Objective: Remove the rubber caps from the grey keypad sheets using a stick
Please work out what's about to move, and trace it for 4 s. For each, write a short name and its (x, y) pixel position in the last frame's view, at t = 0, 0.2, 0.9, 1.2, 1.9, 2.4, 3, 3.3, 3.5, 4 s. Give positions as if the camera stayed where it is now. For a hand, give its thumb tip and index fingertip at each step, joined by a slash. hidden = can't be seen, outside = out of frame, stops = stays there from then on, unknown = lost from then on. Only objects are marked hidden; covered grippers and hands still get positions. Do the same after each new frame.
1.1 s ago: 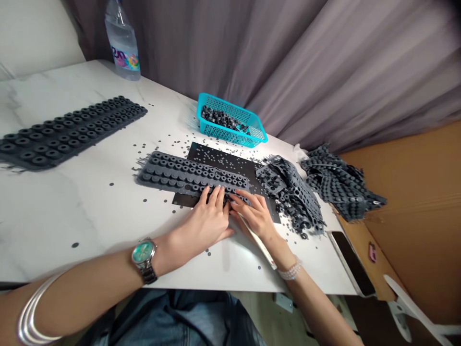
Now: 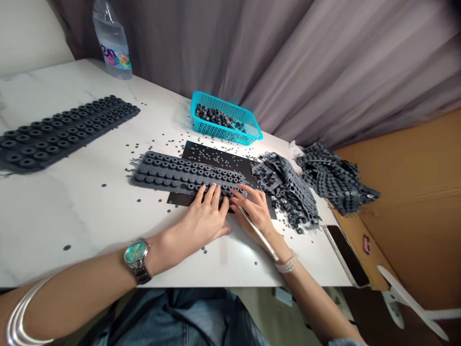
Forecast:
white stick: (258, 232) (255, 234) (245, 229) (270, 207) (245, 222) (241, 223) (255, 225) (248, 234) (247, 233) (242, 230)
left hand: (228, 224)/(225, 197) (228, 225)/(224, 197) (229, 225)/(225, 196) (229, 225)/(226, 196) (224, 224)/(217, 198) (222, 222)/(216, 195) (221, 222)/(216, 195) stops
right hand: (235, 205)/(231, 203) (232, 207)/(229, 205) (237, 200)/(230, 197) (256, 185)/(255, 178) (225, 198)/(221, 197) (223, 199)/(219, 196) (234, 196)/(231, 194) (226, 207)/(223, 206) (227, 208)/(223, 207) (229, 203)/(220, 200)

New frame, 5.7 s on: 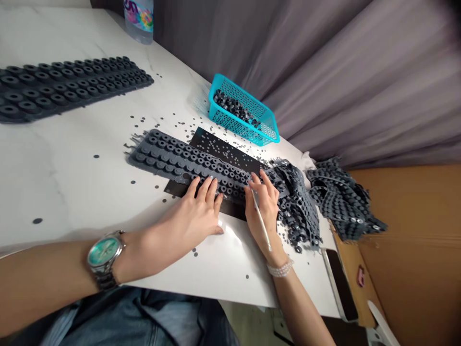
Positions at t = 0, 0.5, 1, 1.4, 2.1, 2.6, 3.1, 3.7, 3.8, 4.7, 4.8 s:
white stick: (261, 218) (241, 229) (237, 224) (238, 212) (239, 226) (233, 219) (250, 222) (237, 227) (236, 226) (246, 237) (245, 238)
right hand: (249, 189)/(246, 183) (222, 196)/(218, 194) (222, 196)/(217, 192) (239, 186)/(231, 184) (222, 197)/(218, 192) (226, 189)/(220, 187) (229, 192)/(224, 188) (222, 197)/(217, 193) (222, 197)/(216, 192) (225, 203)/(220, 200) (223, 205)/(219, 202)

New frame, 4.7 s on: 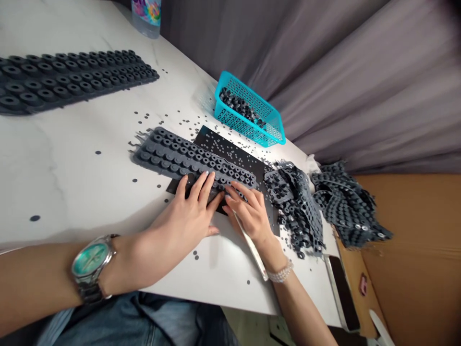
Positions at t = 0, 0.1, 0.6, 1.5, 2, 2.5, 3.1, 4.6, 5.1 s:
white stick: (249, 242) (248, 243) (240, 238) (250, 242) (244, 240) (245, 242) (242, 233) (242, 236) (244, 240)
right hand: (228, 206)/(224, 202) (226, 208)/(222, 204) (226, 205)/(221, 199) (227, 206)/(224, 203) (225, 206)/(221, 202) (225, 207)/(221, 203) (237, 196)/(230, 190) (227, 204)/(221, 199) (224, 206)/(221, 201)

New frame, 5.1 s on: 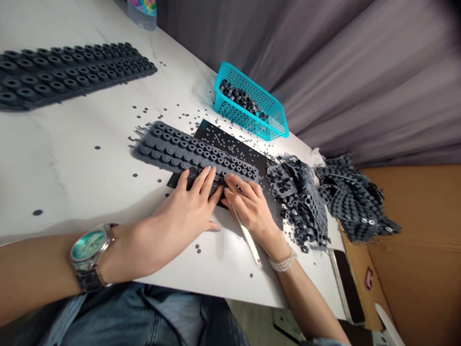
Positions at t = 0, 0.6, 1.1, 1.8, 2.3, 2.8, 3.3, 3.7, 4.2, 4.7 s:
white stick: (246, 234) (243, 233) (268, 202) (237, 211) (236, 213) (239, 199) (231, 215) (226, 215) (233, 218) (221, 216)
left hand: (212, 218)/(219, 185) (215, 221)/(219, 186) (213, 219)/(223, 183) (206, 212)/(208, 183) stops
right hand: (226, 201)/(223, 196) (228, 200)/(220, 195) (258, 178)/(258, 169) (219, 185)/(218, 179) (218, 185)/(218, 180) (239, 177)/(232, 175) (216, 187)/(214, 181) (214, 186)/(212, 182) (218, 187)/(216, 182) (213, 187)/(211, 187)

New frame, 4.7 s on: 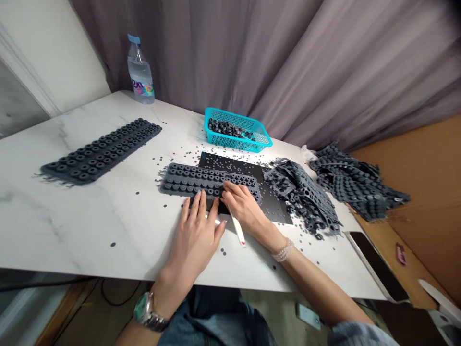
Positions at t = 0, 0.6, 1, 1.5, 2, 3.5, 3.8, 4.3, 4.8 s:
white stick: (236, 223) (256, 226) (248, 229) (247, 212) (243, 216) (235, 217) (232, 211) (238, 215) (230, 218)
right hand: (223, 201)/(221, 202) (234, 202)/(229, 199) (227, 207)/(223, 204) (244, 192)/(238, 192) (221, 197)/(218, 193) (214, 197)/(211, 196) (224, 187)/(218, 187) (217, 196)/(213, 195) (215, 196)/(212, 198)

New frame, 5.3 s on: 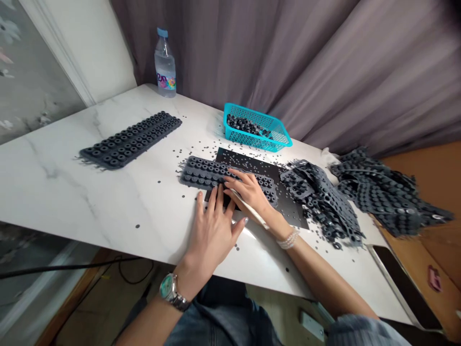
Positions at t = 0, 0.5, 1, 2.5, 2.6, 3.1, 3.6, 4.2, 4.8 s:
white stick: (251, 209) (246, 211) (252, 200) (241, 208) (240, 208) (246, 189) (247, 213) (238, 218) (250, 207)
left hand: (243, 218)/(233, 197) (243, 217)/(233, 198) (245, 218)/(235, 195) (244, 217)/(232, 199) (244, 218)/(232, 200) (245, 218)/(236, 195) (226, 212)/(217, 192) stops
right hand: (228, 191)/(224, 187) (226, 192)/(221, 190) (238, 180)/(233, 177) (220, 191)/(216, 187) (220, 190)/(217, 188) (230, 172)/(227, 168) (221, 194)/(217, 189) (219, 196)/(215, 195) (228, 188)/(224, 183)

